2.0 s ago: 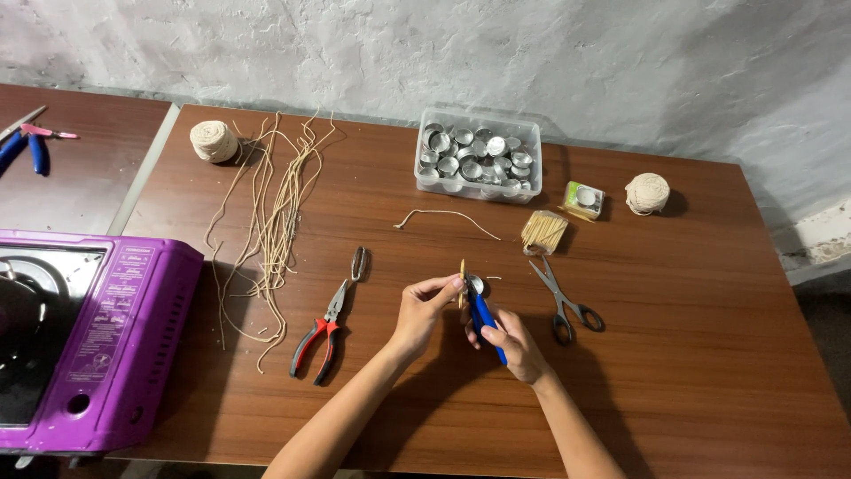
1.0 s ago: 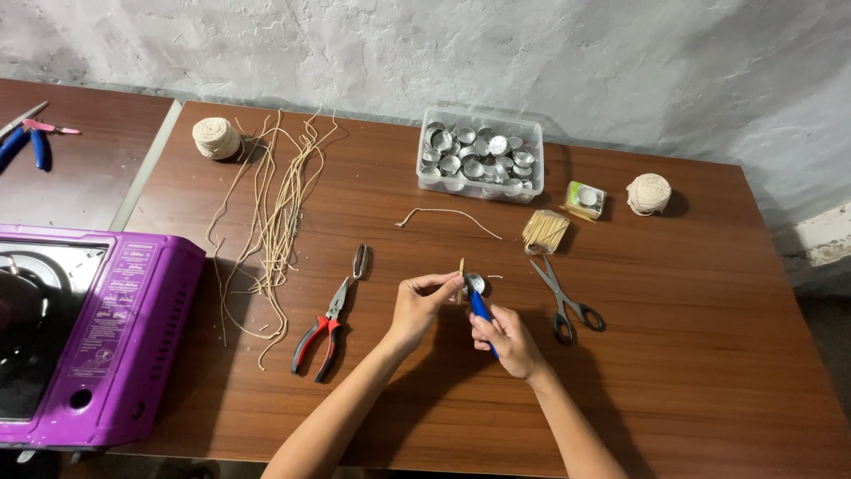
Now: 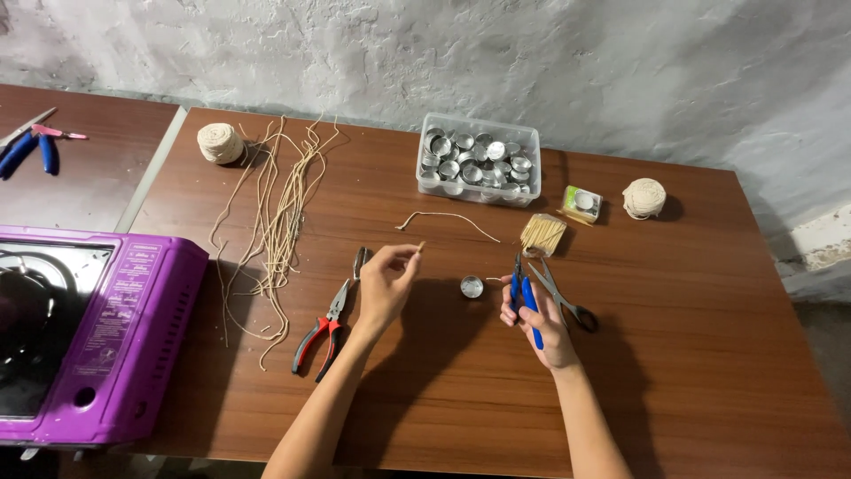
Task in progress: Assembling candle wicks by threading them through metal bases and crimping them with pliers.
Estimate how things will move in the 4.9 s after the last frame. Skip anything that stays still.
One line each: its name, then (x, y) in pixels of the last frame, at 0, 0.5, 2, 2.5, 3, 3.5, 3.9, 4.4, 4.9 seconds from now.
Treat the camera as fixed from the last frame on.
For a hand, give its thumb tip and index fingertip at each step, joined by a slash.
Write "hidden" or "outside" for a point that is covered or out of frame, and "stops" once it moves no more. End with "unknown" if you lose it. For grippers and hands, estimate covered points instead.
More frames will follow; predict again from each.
blue-handled flush cutters: (521, 289) (520, 295) (379, 347) (398, 324) stops
thin wooden wick-holder stick: (416, 251) (428, 292) (431, 314) (437, 306) (440, 303) (450, 284) (458, 296) (461, 294) (464, 300)
short piece of wick: (493, 278) (493, 278) (493, 278) (493, 278) (500, 276) (503, 283) (474, 306) (478, 302) (481, 300)
left hand: (420, 257)/(418, 249) (430, 301)/(427, 288) (398, 316)/(389, 308) (431, 314)/(424, 309) (434, 307)/(425, 304) (454, 292)/(450, 284) (457, 293)/(456, 293) (464, 291)/(460, 294) (470, 297)/(466, 301)
right hand: (519, 309)/(503, 280) (518, 297)/(508, 279) (441, 316)/(432, 313) (508, 281)/(508, 274) (505, 279)/(507, 280) (504, 293)/(503, 281) (472, 312)/(467, 306) (475, 308)/(473, 301) (479, 304)/(486, 296)

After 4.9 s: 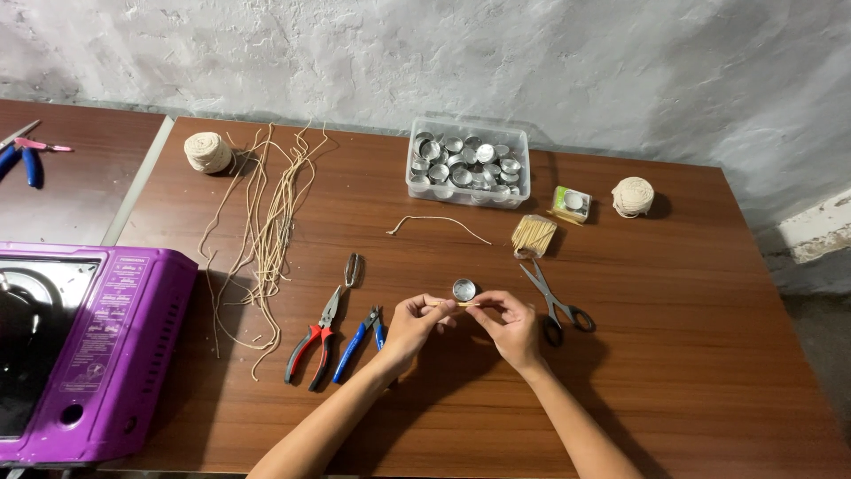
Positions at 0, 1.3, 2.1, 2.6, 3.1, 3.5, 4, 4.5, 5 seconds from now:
right hand: (467, 308)/(473, 300) (472, 305)/(473, 304) (475, 304)/(475, 309) (480, 318)/(493, 284) (478, 308)/(480, 305) (477, 306)/(479, 304) (472, 311)/(477, 307) (471, 309)/(470, 308) (475, 299)/(471, 302)

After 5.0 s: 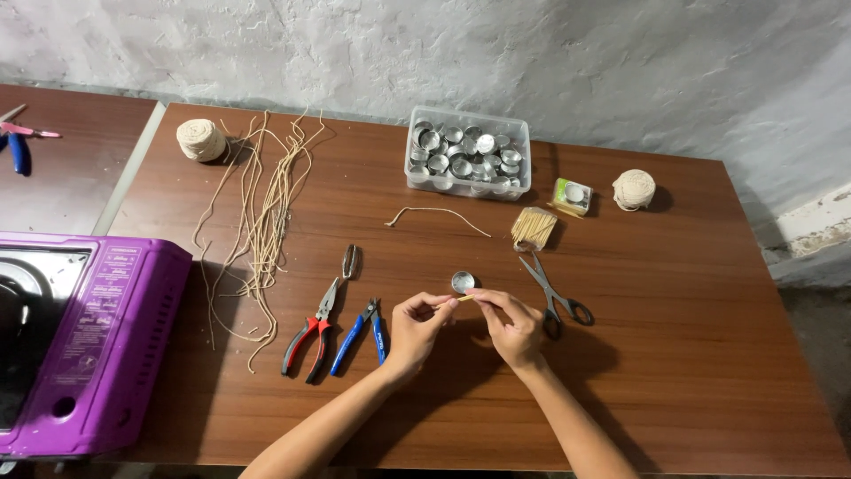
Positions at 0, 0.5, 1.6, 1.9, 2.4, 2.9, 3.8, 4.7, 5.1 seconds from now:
thin wooden wick-holder stick: (459, 299) (460, 299) (460, 298) (462, 300) (463, 309) (461, 325) (463, 311) stops
short piece of wick: (465, 298) (466, 296) (465, 295) (466, 300) (470, 310) (468, 324) (468, 309) (466, 304) (464, 311)
left hand: (458, 303)/(452, 299) (460, 304)/(455, 303) (460, 299)/(460, 294) (461, 302)/(463, 296) (468, 315)/(471, 300) (457, 322)/(467, 317) (450, 302)/(454, 306) (452, 313)/(453, 308) (449, 318)/(448, 319)
right hand: (476, 294)/(471, 297) (473, 295)/(469, 301) (468, 299)/(467, 286) (471, 296)/(466, 297) (478, 300)/(471, 305) (471, 312)/(469, 321) (472, 308)/(470, 308) (473, 304)/(469, 305) (464, 314)/(463, 311)

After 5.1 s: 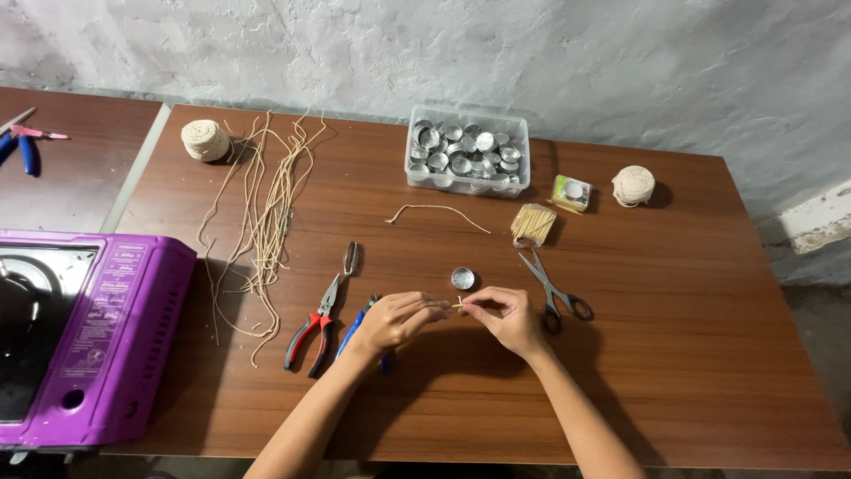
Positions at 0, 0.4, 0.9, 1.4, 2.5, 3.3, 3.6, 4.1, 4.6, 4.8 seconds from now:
thin wooden wick-holder stick: (459, 306) (460, 308) (462, 294) (465, 275) stops
short piece of wick: (460, 305) (463, 306) (466, 294) (465, 276) stops
left hand: (445, 311)/(444, 313) (445, 323)/(448, 319) (444, 296)/(445, 301) (460, 277)/(454, 266) (455, 273)/(442, 264) stops
right hand: (460, 308)/(460, 306) (461, 305)/(458, 305) (470, 294)/(464, 292) (478, 275)/(476, 276) (478, 274)/(475, 271) (478, 277)/(476, 273) stops

